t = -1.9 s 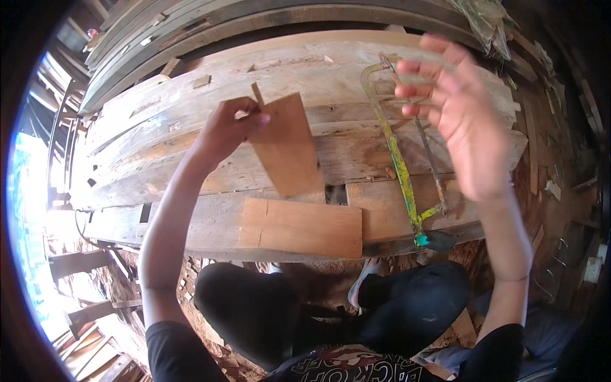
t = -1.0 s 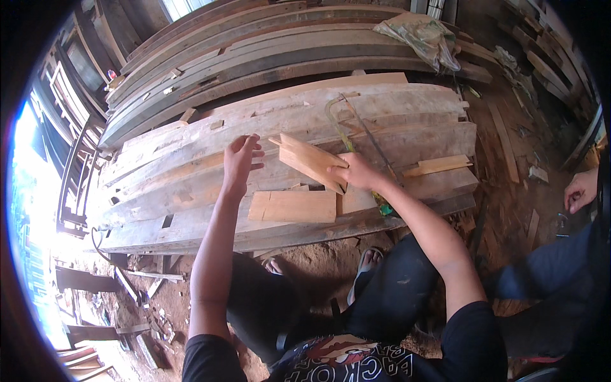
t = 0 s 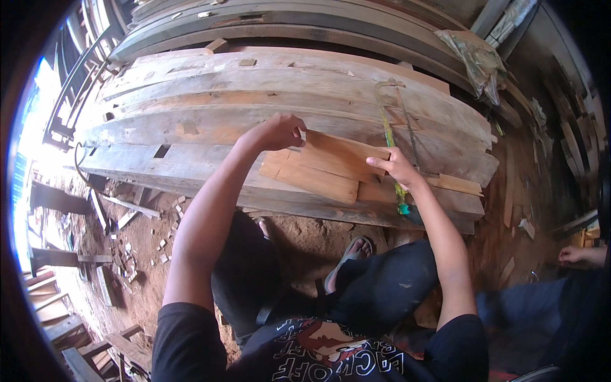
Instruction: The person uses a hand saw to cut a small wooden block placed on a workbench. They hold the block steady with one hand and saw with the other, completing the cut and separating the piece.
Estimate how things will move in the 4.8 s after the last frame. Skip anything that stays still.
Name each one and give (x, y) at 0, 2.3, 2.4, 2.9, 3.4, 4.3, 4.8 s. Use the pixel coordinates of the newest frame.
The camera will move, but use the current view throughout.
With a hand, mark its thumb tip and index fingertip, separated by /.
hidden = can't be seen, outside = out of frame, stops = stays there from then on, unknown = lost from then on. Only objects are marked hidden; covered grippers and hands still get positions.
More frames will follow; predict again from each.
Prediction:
small wooden board with protruding tab: (342, 157) (356, 156) (359, 157) (358, 156) (352, 155) (361, 160) (349, 149)
right hand: (366, 161)/(364, 155) (379, 156)/(375, 141) (379, 156)/(374, 141) (377, 150)/(374, 136) (366, 155)/(362, 140) (389, 151)/(389, 139) (394, 222)/(402, 189)

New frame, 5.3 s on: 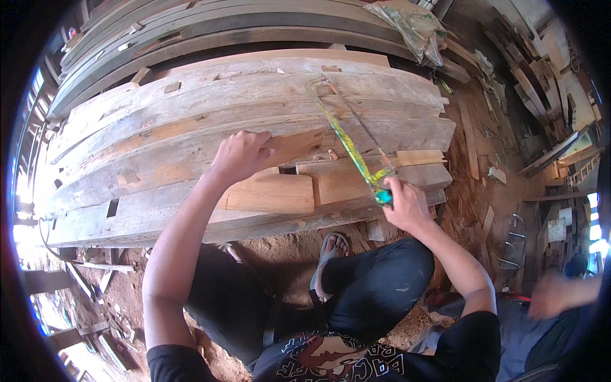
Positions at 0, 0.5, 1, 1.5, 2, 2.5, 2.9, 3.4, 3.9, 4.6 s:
small wooden board with protruding tab: (286, 149) (312, 156) (320, 151) (313, 148) (312, 149) (314, 151) stops
yellow-green hacksaw: (347, 141) (384, 115) (384, 120) (384, 130) (392, 124) (370, 158) (361, 166) (363, 173) (362, 179) (361, 171)
left hand: (270, 152)/(262, 145) (297, 159)/(293, 150) (306, 156)/(301, 146) (283, 147)/(276, 137) (290, 148)/(281, 139) (298, 149)/(286, 145) (299, 151)/(292, 145) (298, 145)/(290, 139) (309, 149)/(299, 136) (310, 147)/(299, 135)
right hand: (387, 201)/(388, 183) (400, 165)/(405, 167) (394, 169)/(398, 167) (381, 168)/(386, 178) (400, 163)/(403, 162) (378, 230)/(383, 232) (363, 243)/(370, 245) (362, 252)/(370, 256) (361, 254)/(369, 253) (366, 250)/(373, 250)

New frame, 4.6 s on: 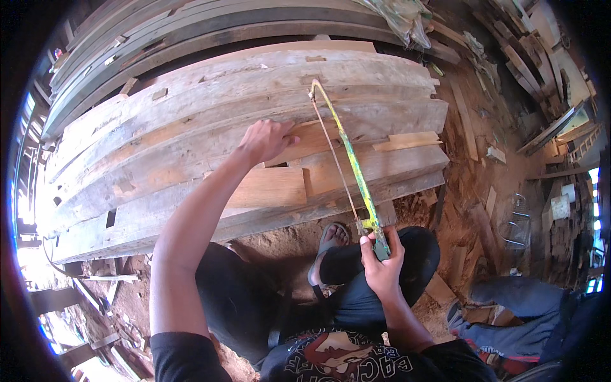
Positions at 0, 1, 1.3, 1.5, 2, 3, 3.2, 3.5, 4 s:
yellow-green hacksaw: (351, 158) (350, 140) (353, 162) (348, 141) (347, 137) (348, 137) (357, 170) (350, 138) (346, 154)
left hand: (298, 138)/(288, 128) (298, 140)/(293, 130) (301, 143)/(294, 131) (300, 140)/(291, 131) (299, 142)/(292, 131) (299, 142)/(293, 132) (298, 139)/(291, 131) (298, 146)/(292, 138) (297, 150)/(295, 142)
right hand: (363, 238)/(371, 238) (357, 217)/(365, 202) (362, 240)/(372, 222) (355, 217)/(364, 201) (355, 211)/(364, 195) (356, 212)/(363, 195) (364, 248)/(371, 227) (358, 212)/(362, 192) (357, 226)/(362, 207)

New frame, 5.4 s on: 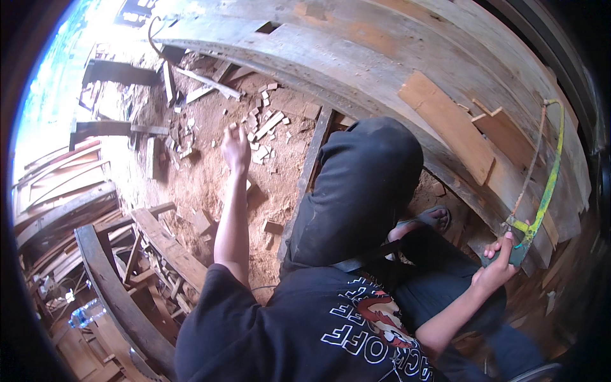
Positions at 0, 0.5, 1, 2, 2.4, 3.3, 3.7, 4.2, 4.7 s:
small wooden board with protruding tab: (508, 138) (508, 138) (508, 138) (511, 139) (510, 138) (531, 138) hidden hidden hidden
yellow-green hacksaw: (551, 183) (557, 166) (554, 177) (537, 176) (539, 172) (538, 177) (500, 257) (501, 249) (505, 241)
left hand: (242, 126)/(233, 124) (249, 181)/(241, 177) (298, 119)/(297, 126) (508, 134)/(508, 122) (509, 132)/(507, 120) (569, 127)/(559, 120) unknown
right hand: (509, 231)/(506, 238) (521, 227)/(519, 227) (514, 230)/(521, 222) (498, 230)/(511, 221) (499, 229)/(514, 219) (493, 233)/(510, 224) (490, 237)/(510, 229) (487, 240)/(506, 233) (489, 240)/(505, 231)

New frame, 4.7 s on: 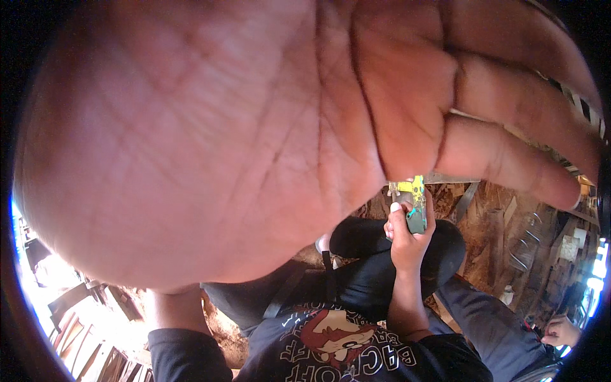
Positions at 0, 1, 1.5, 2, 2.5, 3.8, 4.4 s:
small wooden board with protruding tab: hidden hidden hidden hidden hidden (360, 105) (362, 93)
yellow-green hacksaw: (415, 194) (417, 182) (418, 176) (415, 200) (414, 191) (395, 120) (403, 130)
right hand: (394, 207)/(408, 184) (396, 206)/(412, 183) (395, 203)/(407, 185) (394, 208)/(411, 183) (393, 210)/(410, 189) (391, 205)/(401, 185) (395, 219)/(406, 198)

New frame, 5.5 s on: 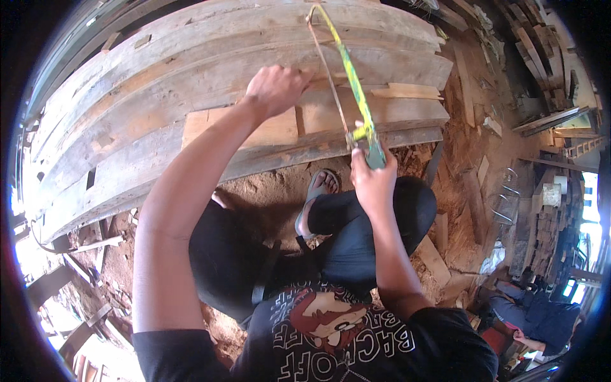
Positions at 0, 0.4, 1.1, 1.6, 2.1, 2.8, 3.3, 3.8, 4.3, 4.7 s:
small wooden board with protruding tab: (317, 91) (313, 80) (313, 79) (313, 83) (311, 75) (306, 78) (316, 89) (318, 81) stops
yellow-green hacksaw: (354, 82) (351, 96) (356, 106) (354, 93) (354, 110) (355, 109) (370, 115) (373, 110) (366, 105) (360, 103)
right hand: (354, 166)/(353, 146) (354, 172)/(356, 149) (356, 177)/(357, 157) (355, 182)/(355, 160) (360, 198)/(360, 174) (362, 193)/(365, 169) (374, 205)/(379, 182) (374, 193)/(381, 170) (373, 192)/(377, 168) (360, 188)/(366, 165)

